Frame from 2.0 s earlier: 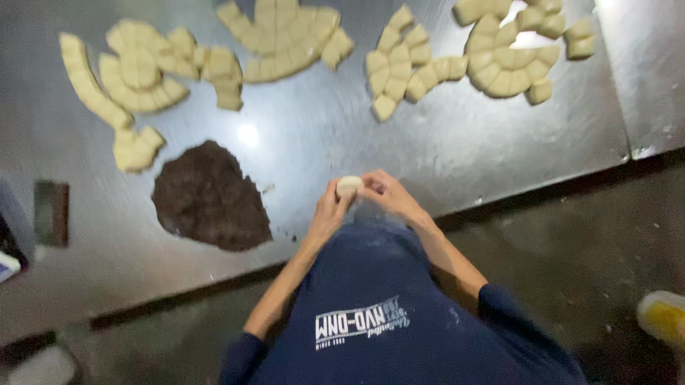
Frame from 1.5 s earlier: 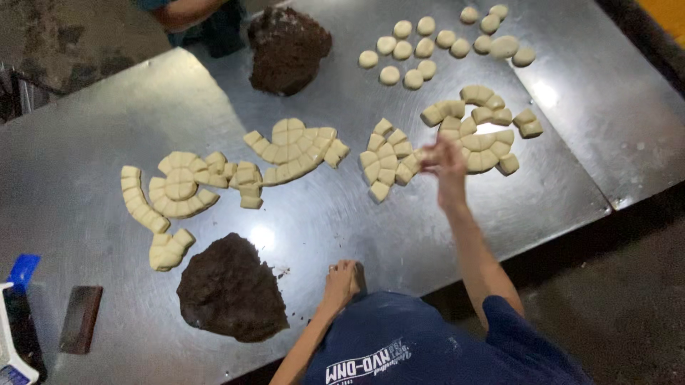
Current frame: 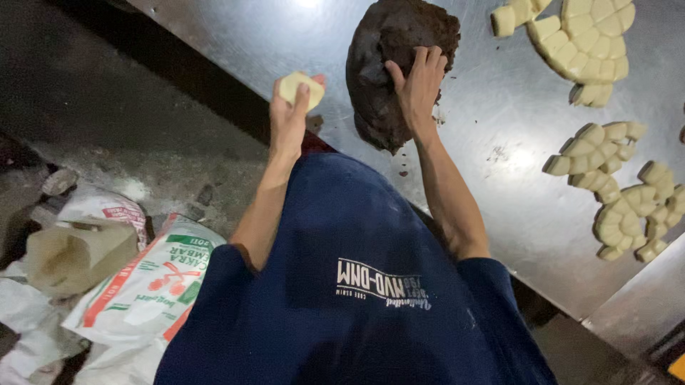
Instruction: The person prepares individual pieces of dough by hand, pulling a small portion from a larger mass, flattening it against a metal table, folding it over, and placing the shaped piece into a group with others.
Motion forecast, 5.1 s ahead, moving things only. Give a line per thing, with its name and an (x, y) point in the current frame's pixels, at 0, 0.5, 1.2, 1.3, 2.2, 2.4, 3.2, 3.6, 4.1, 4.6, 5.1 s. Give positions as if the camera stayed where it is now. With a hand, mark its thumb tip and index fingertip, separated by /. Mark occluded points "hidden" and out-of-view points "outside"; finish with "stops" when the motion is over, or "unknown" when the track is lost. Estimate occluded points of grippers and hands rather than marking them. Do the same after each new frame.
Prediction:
pale dough piece: (301, 91) (325, 46) (315, 40) (320, 44) (396, 80) (399, 79) (435, 106) (422, 101) (437, 113) (423, 143) (417, 159)
small lump of brown filling: hidden hidden hidden hidden (404, 83) (405, 88) (427, 95) hidden hidden hidden hidden
left hand: (301, 83)/(301, 69) (324, 41)/(327, 21) (314, 35)/(317, 22) (319, 38)/(321, 24) (389, 72)/(400, 84) (400, 79)/(407, 73) (421, 96)/(434, 76) (407, 84)/(421, 73) (431, 114)/(438, 85) (434, 133)/(422, 131) (387, 78)/(383, 45)
right hand: (387, 64)/(413, 50) (388, 68)/(408, 46) (418, 51)/(425, 35) (406, 48)/(427, 25) (407, 98)/(411, 80) (405, 94)/(413, 77) (433, 108)/(440, 98) (406, 121)/(418, 107) (435, 103)/(432, 103) (436, 125)/(454, 109) (421, 151)/(418, 152)

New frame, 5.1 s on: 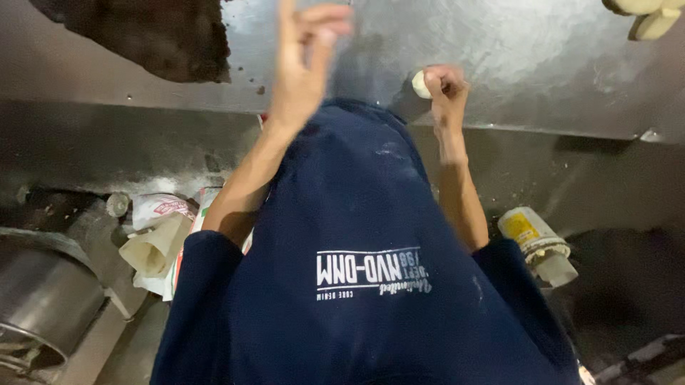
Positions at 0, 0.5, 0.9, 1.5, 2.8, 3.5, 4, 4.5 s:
pale dough piece: (424, 83) (436, 78) (446, 73) (384, 66) hidden hidden hidden hidden
pale dough piece: hidden hidden hidden outside outside (432, 71) (352, 45) (271, 84)
pale dough piece: hidden hidden hidden outside outside (457, 83) (374, 53) hidden
pale dough piece: hidden hidden hidden hidden (605, 3) (448, 104) (393, 59) hidden
pale dough piece: hidden hidden hidden hidden hidden (537, 153) (412, 95) (389, 142)
left hand: (328, 29)/outside (228, 38)/(219, 7) (357, 42)/(374, 27) (404, 86)/(401, 69) (487, 45)/(482, 13) (392, 63)/(398, 61) (356, 44)/(346, 27) (302, 63)/(276, 36)
right hand: (427, 71)/(424, 73) (441, 19)/outside (485, 41)/(478, 40) (436, 95)/(427, 83) outside (440, 67)/(433, 67) (406, 44)/(409, 29) (368, 48)/(371, 30)

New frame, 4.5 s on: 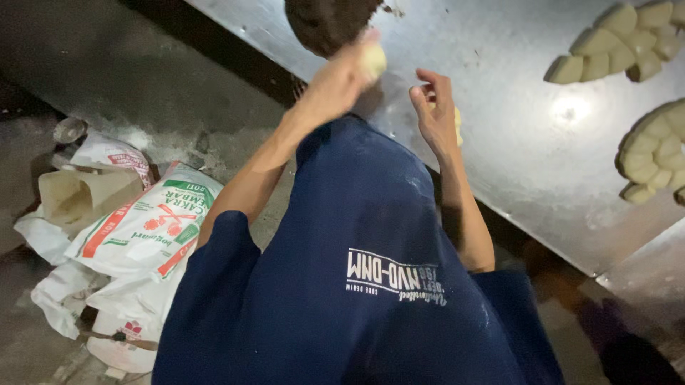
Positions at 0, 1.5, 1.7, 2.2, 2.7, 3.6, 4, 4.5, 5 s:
pale dough piece: (370, 61) (359, 11) (356, 7) (407, 43) (452, 66) (485, 100) (503, 109) (483, 140) (472, 157)
left hand: (374, 68)/(377, 33) (375, 20)/(373, 6) (359, 22)/(370, 4) (392, 28)/(423, 49) (432, 85)/(446, 51) (459, 55)/(464, 79) (475, 110)/(488, 65) (486, 135)/(466, 122) (442, 132)/(461, 81)
right hand: (415, 88)/(423, 76) (427, 22)/(438, 12) (414, 53)/(421, 25) (414, 68)/(426, 46) (433, 72)/(451, 61) (432, 97)/(441, 91) (468, 83)/(466, 86) (466, 114)/(492, 105) (467, 147)/(465, 150)

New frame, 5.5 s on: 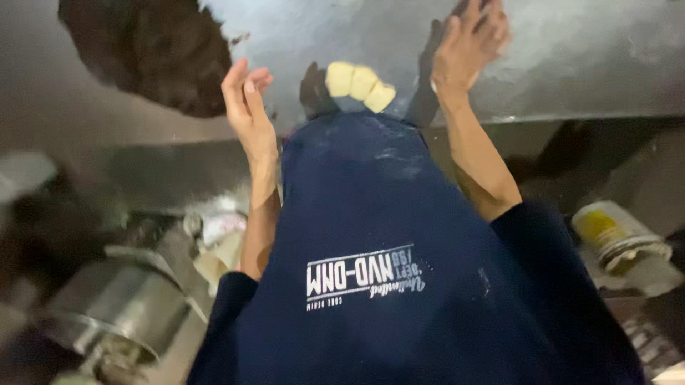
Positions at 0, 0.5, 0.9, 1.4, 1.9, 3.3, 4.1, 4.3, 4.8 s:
pale dough piece: (451, 74) (449, 67) (396, 67) hidden hidden hidden hidden hidden hidden
pale dough piece: (340, 79) (340, 79) (340, 79) (356, 69) (274, 89) (60, 87) (68, 114) (97, 115) (201, 106)
pale dough piece: (363, 83) (363, 83) (363, 83) (363, 83) (352, 63) (458, 67) stops
left hand: (249, 84)/(244, 61) (379, 80)/(389, 52) (389, 77)/(388, 45) (359, 70)/(358, 45) (336, 78)/(333, 65) (197, 42)/(207, 33) (240, 49)/(265, 23) (242, 53)/(262, 30) (260, 89)/(188, 8)
right hand: (455, 23)/outside (452, 76)/(464, 68) (414, 69)/(409, 59) outside (374, 70)/(370, 58) (260, 11)/(269, 6) (254, 67)/(249, 49) (267, 90)/(254, 58) (272, 78)/(265, 43)

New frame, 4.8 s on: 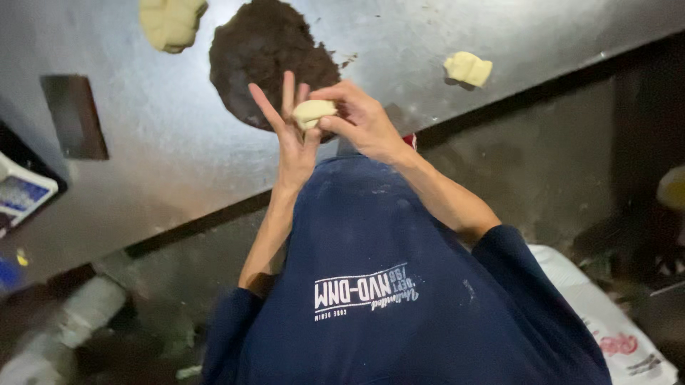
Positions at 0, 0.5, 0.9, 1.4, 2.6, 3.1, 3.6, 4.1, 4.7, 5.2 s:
pale dough piece: (314, 113) (305, 113) (338, 116) (340, 117) hidden (425, 90) (365, 122) hidden hidden hidden
pale dough piece: (460, 66) (460, 66) (460, 66) (460, 66) (460, 66) (460, 66) (397, 110) (353, 140) (345, 139) (204, 157)
pale dough piece: (479, 73) (479, 73) (479, 73) (479, 73) (479, 73) (479, 73) (479, 73) (479, 73) (362, 147) (373, 146)
left hand: (315, 129)/(254, 86) (290, 102)/(302, 78) (351, 130)/(330, 85) (342, 109)/(354, 120) (282, 132)/(282, 115) (355, 103)/(360, 87) (360, 128)/(359, 117) (362, 151)/(370, 130) (349, 147)/(340, 127) (197, 157)/(187, 146)
right hand: (320, 121)/(311, 97) (318, 139)/(311, 119) (337, 113)/(333, 108) (346, 121)/(340, 110) (416, 75)/(426, 54) (438, 79)/(448, 72) (379, 120)/(376, 114) (498, 8)/outside (356, 147)/(361, 134) (388, 112)/(389, 90)

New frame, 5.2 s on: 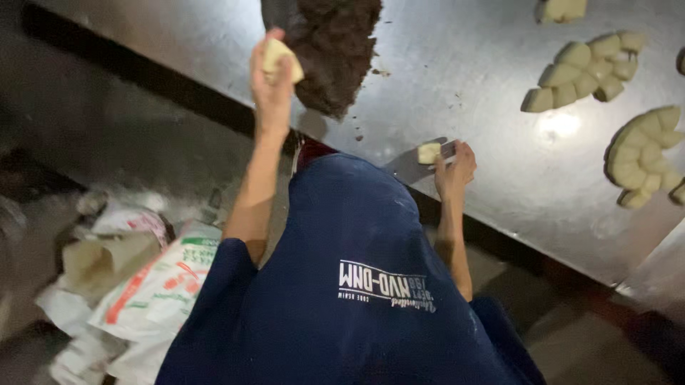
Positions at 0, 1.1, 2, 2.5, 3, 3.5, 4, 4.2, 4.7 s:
pale dough piece: (280, 60) (246, 42) (295, 61) (326, 75) (351, 74) (339, 96) (395, 129) (402, 102) hidden
small lump of brown filling: hidden hidden (351, 70) (343, 69) (335, 67) hidden hidden hidden hidden
left hand: (292, 58)/(284, 39) (274, 45)/(277, 21) (315, 63)/(327, 47) (336, 68)/(355, 58) (340, 84)/(328, 24) (324, 62)/(343, 57) (373, 117)/(385, 69) (364, 74)/(384, 73) (412, 117)/(410, 123)
right hand: (432, 155)/(445, 141) (346, 48)/(361, 22) (353, 82)/(370, 41) (335, 97)/(342, 75) (344, 79)/(348, 69) (320, 112)/(328, 83) (373, 90)/(375, 92) (378, 102)/(381, 90) (409, 117)/(399, 95)

